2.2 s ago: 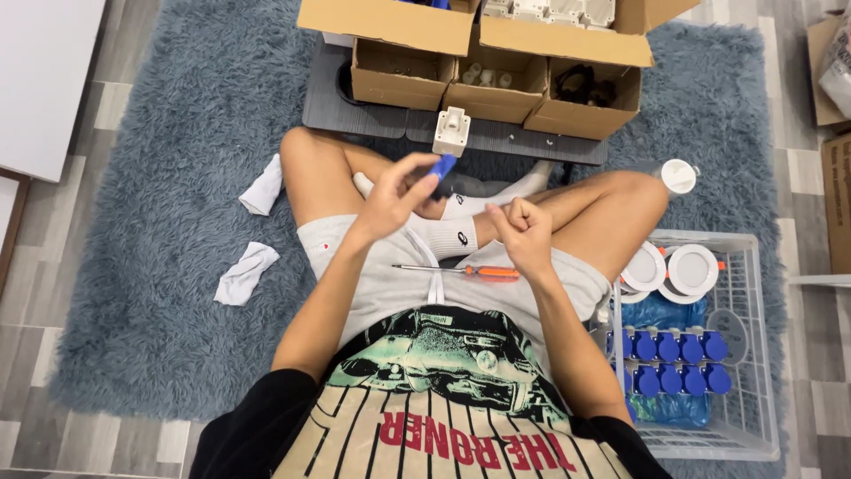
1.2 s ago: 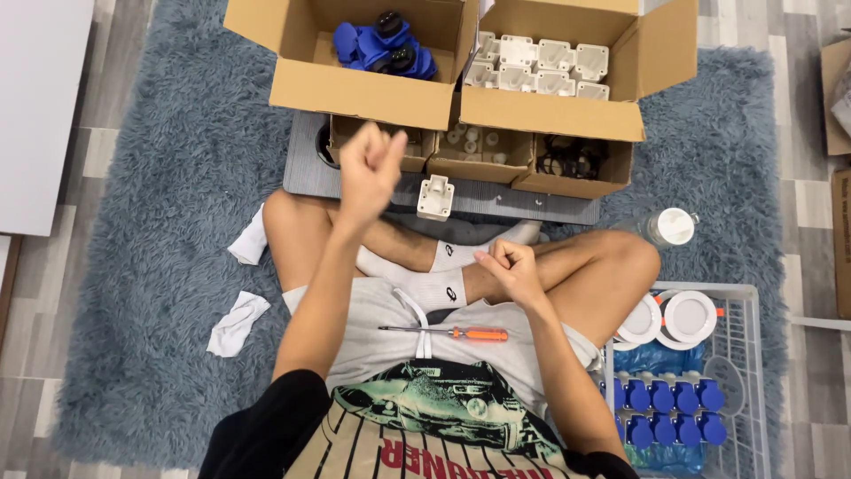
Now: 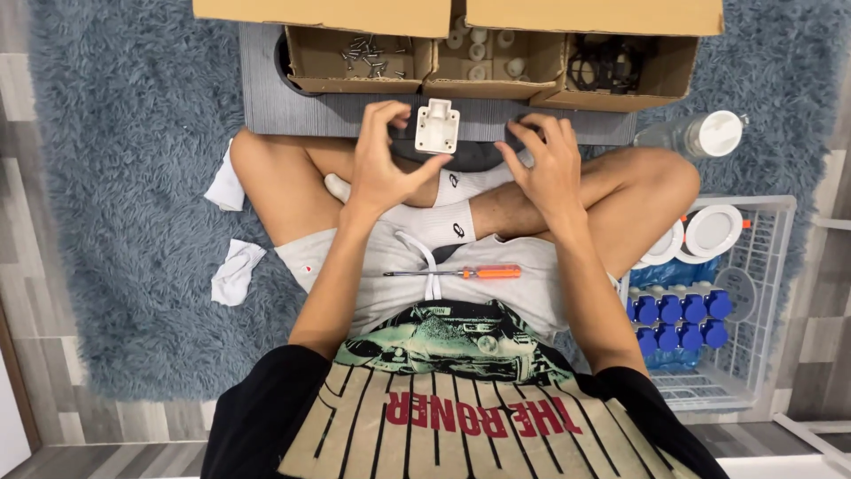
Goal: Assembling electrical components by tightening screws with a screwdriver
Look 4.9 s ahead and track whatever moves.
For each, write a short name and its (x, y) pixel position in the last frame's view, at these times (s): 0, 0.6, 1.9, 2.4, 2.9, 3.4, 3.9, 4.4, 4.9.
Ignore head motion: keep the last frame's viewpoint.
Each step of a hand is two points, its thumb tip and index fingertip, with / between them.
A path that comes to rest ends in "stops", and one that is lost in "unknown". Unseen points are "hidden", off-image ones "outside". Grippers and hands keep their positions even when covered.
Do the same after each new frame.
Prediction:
left hand: (448, 154)/(410, 107) (462, 155)/(434, 99) (465, 159)/(453, 110) (458, 161)/(449, 112) stops
right hand: (499, 140)/(509, 127) (491, 140)/(489, 141) (470, 121)/(465, 119) (455, 120)/(447, 117) stops

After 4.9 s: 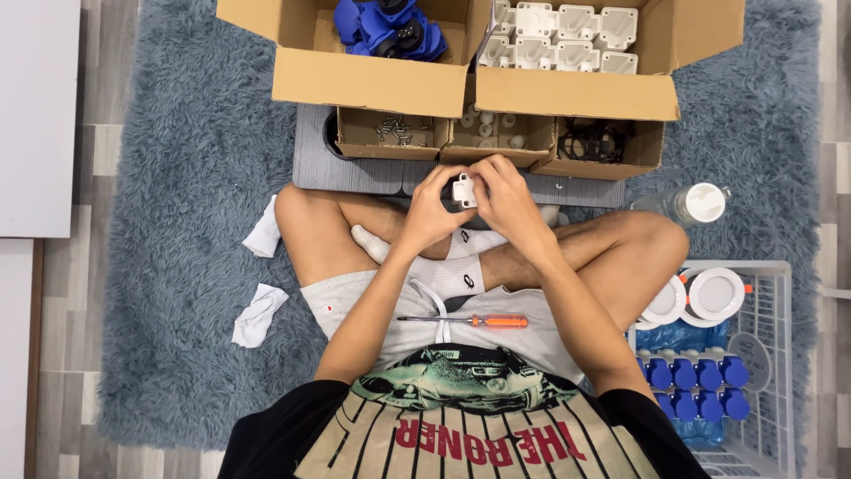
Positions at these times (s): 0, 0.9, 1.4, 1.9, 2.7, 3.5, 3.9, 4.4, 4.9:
white plastic socket housing: (464, 192) (466, 191) (472, 189) (473, 188) (473, 189) (470, 190) (461, 206) (477, 214) (478, 222)
left hand: (478, 212)/(470, 171) (477, 213)/(471, 172) (474, 212)/(471, 171) (476, 212)/(472, 171) (476, 212)/(471, 171) (478, 215)/(468, 172) (464, 216)/(456, 174) (474, 238)/(476, 206) (458, 239)/(464, 206)
right hand: (477, 177)/(469, 177) (478, 181)/(470, 182) (488, 197)/(483, 200) (491, 199)/(484, 200) (491, 200)/(484, 202) (505, 191)/(497, 185) (503, 190)/(496, 188) (507, 204)/(485, 190) (475, 249)/(480, 208)

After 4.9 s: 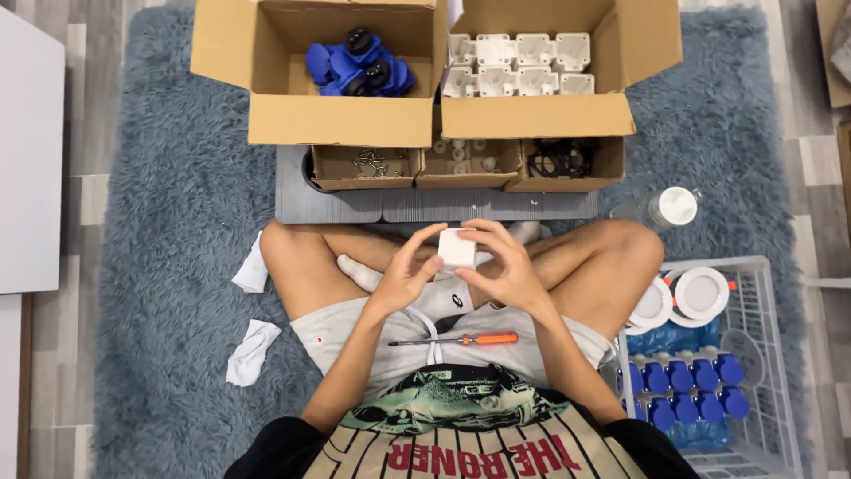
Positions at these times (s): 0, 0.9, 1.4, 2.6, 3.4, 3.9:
left hand: (440, 265)/(443, 234) (431, 258)/(440, 238) (450, 286)/(442, 229) (449, 282)/(441, 231) (434, 267)/(439, 236) (455, 285)/(442, 230)
right hand: (456, 274)/(457, 234) (455, 282)/(451, 246) (456, 278)/(458, 237) (461, 274)/(460, 236) (456, 286)/(452, 240) (475, 268)/(482, 214)

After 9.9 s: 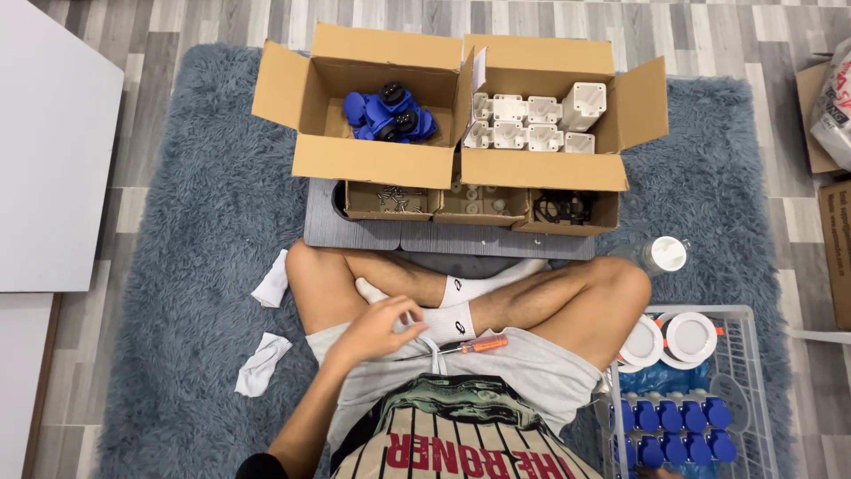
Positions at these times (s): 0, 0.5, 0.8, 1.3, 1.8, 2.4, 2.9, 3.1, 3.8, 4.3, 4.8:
assembled white and blue socket: hidden hidden outside (566, 312) (465, 269) (458, 251) (455, 253) (455, 254) (454, 258) stops
left hand: (420, 330)/(419, 324) (452, 348)/(450, 339) (452, 328)/(451, 320) (475, 308)/(479, 291) (455, 287)/(457, 261) (451, 258)/(457, 245) (464, 254)/(446, 251) (463, 256)/(451, 244) (463, 258)/(443, 253) (450, 261)/(451, 249) (453, 266)/(457, 254)

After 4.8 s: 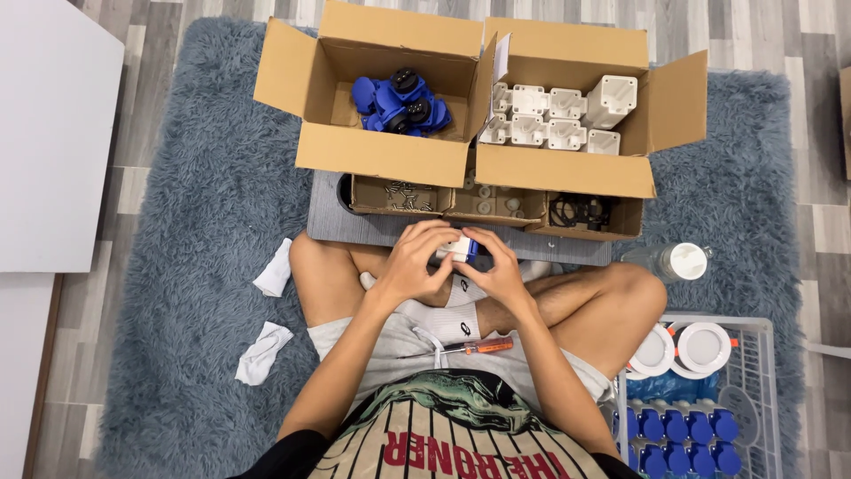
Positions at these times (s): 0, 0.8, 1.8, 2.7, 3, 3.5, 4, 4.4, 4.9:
orange-handled screwdriver: (472, 347) (472, 347) (475, 345) (495, 295) (540, 277) (548, 269) (550, 267) stops
left hand: (453, 253)/(458, 241) (488, 221)/(483, 218) (465, 354)/(466, 345) (468, 308)/(475, 297) (446, 254)/(457, 240) (465, 252)/(470, 229) (464, 251)/(465, 229) stops
right hand: (455, 263)/(463, 231) (453, 262)/(465, 237) (480, 267)/(489, 241) (507, 300)/(502, 285) (577, 283)/(572, 274) (588, 278)/(584, 269) (590, 275)/(586, 267) (586, 274)/(583, 265) (572, 276)/(575, 263)

